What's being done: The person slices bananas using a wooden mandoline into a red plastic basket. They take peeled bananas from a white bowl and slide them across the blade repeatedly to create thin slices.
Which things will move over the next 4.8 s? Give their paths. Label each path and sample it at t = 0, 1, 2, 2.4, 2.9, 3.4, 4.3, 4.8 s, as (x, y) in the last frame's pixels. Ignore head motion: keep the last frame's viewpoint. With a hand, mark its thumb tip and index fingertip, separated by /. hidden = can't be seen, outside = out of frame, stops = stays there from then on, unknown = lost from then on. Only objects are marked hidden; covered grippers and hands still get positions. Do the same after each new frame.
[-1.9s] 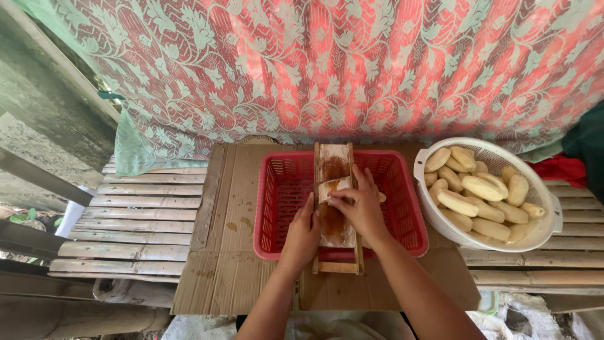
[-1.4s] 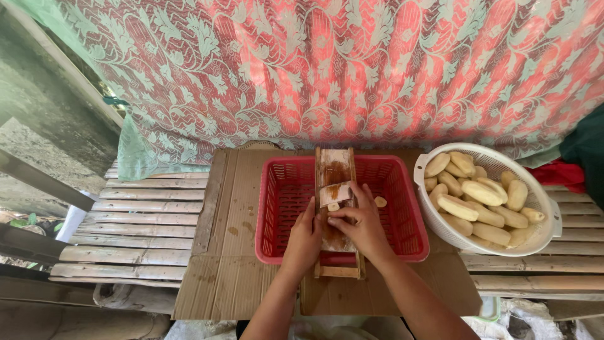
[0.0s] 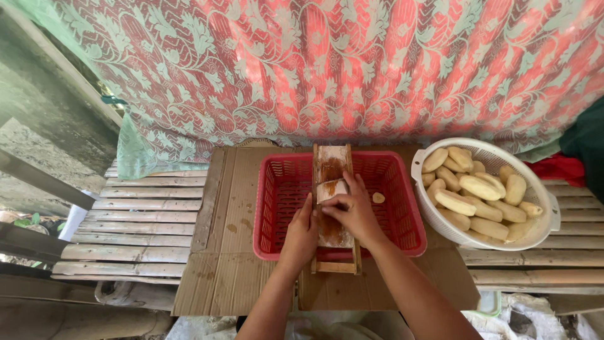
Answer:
peeled banana: (455, 202) (455, 202) (450, 191) (448, 186) (332, 200) (327, 214) (338, 202) (337, 200)
right hand: (326, 211)/(327, 204) (342, 157)/(344, 154) (420, 200)/(410, 190) (442, 196)/(446, 173) (324, 208)/(330, 184) (323, 224)/(325, 198) (333, 212)/(339, 190) (332, 210)/(337, 186)

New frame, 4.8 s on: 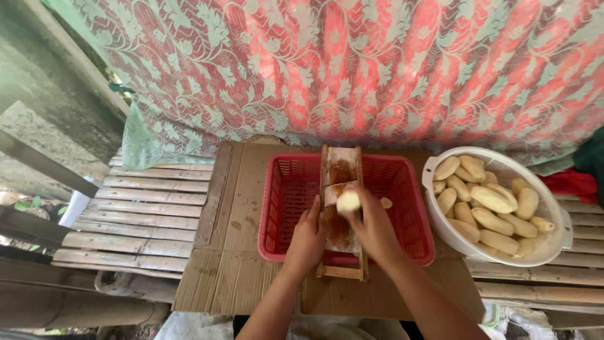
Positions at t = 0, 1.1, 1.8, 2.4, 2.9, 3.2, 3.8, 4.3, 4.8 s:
peeled banana: (348, 202) (346, 216) (339, 195) (354, 184) (341, 190) (340, 204) (340, 228) (344, 210) (340, 184)
right hand: (341, 212)/(349, 188) (339, 224)/(344, 201) (333, 207)/(338, 182) (347, 193)/(354, 170) (336, 200)/(340, 176) (335, 217)/(339, 192) (335, 241)/(340, 213) (341, 223)/(345, 197) (334, 190)/(341, 166)

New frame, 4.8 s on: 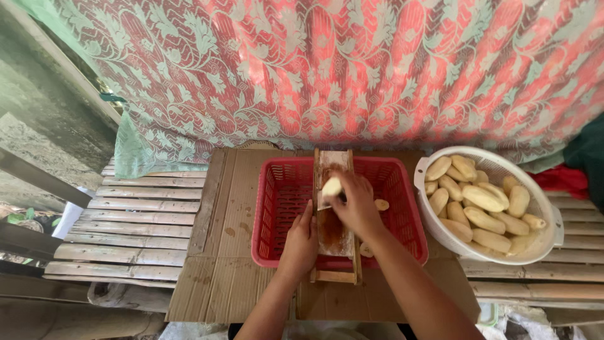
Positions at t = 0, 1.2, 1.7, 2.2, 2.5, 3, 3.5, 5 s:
peeled banana: (331, 188) (330, 174) (329, 199) (332, 226) (333, 176) (347, 175) (333, 192) (334, 176)
right hand: (326, 194)/(332, 169) (326, 183)/(330, 162) (329, 211)/(332, 188) (329, 239)/(330, 215) (331, 184)/(337, 161) (343, 183)/(350, 162) (331, 201)/(334, 179) (330, 183)/(335, 162)

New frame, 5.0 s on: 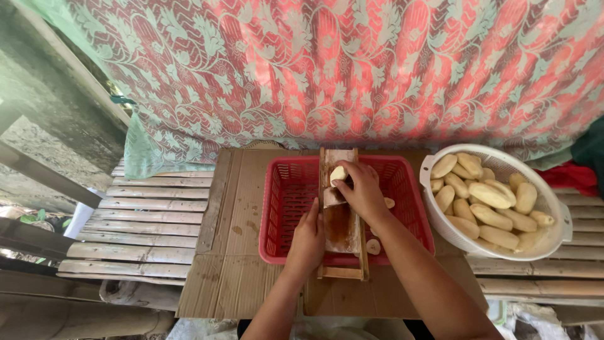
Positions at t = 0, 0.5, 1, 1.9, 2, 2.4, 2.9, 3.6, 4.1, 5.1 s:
peeled banana: (338, 176) (333, 201) (351, 220) (350, 181) (348, 204) (351, 175) (349, 185) (346, 225) (345, 221) (348, 180)
right hand: (334, 183)/(340, 162) (335, 212)/(334, 190) (350, 228)/(354, 205) (347, 185)/(354, 166) (345, 216)/(351, 195) (348, 180)/(353, 162) (346, 192)/(354, 173) (345, 235)/(349, 212) (345, 231)/(347, 209) (345, 187)/(349, 168)

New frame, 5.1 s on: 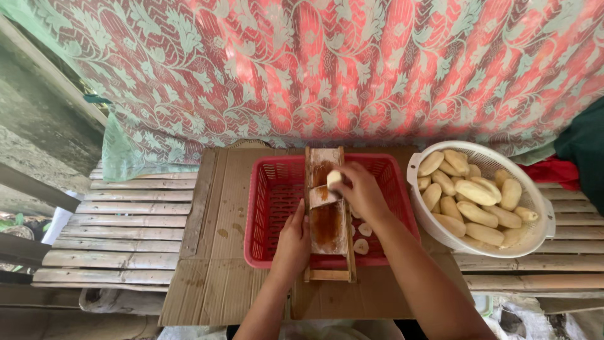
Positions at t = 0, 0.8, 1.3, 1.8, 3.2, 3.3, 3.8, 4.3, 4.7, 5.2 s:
peeled banana: (334, 179) (330, 223) (334, 176) (334, 174) (334, 213) (333, 217) (324, 204) (330, 182) (334, 193) (323, 217)
right hand: (332, 186)/(335, 167) (330, 232)/(332, 211) (331, 179)/(336, 164) (331, 178)/(335, 162) (333, 218)/(337, 197) (332, 225)/(336, 205) (324, 212)/(327, 193) (327, 191)/(332, 173) (331, 201)/(335, 183) (320, 225)/(321, 207)

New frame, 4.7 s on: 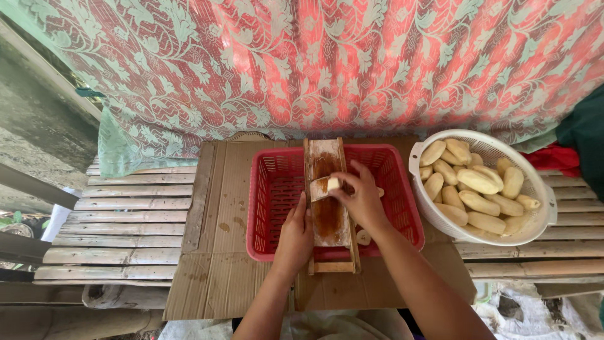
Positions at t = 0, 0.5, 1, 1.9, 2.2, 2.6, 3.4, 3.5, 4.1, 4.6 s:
peeled banana: (333, 184) (323, 209) (333, 204) (321, 199) (324, 183) (339, 212) (335, 209) (334, 202) (331, 205) (330, 182)
round banana slice: hidden hidden hidden hidden hidden (338, 195) (312, 183) (308, 187) (285, 211) (285, 211)
left hand: (308, 211)/(302, 191) (309, 211)/(302, 192) (308, 214)/(301, 193) (308, 211)/(301, 191) (308, 212)/(301, 192) (312, 212)/(303, 190) (315, 195)/(311, 191) (305, 195)/(296, 193) (315, 213)/(302, 190) (314, 214)/(302, 190)
right hand: (331, 193)/(335, 174) (320, 217)/(321, 198) (334, 212)/(335, 194) (319, 210)/(320, 194) (322, 190)/(324, 174) (334, 217)/(336, 206) (331, 215)/(339, 204) (326, 209)/(338, 199) (334, 212)/(329, 198) (333, 190)/(330, 178)

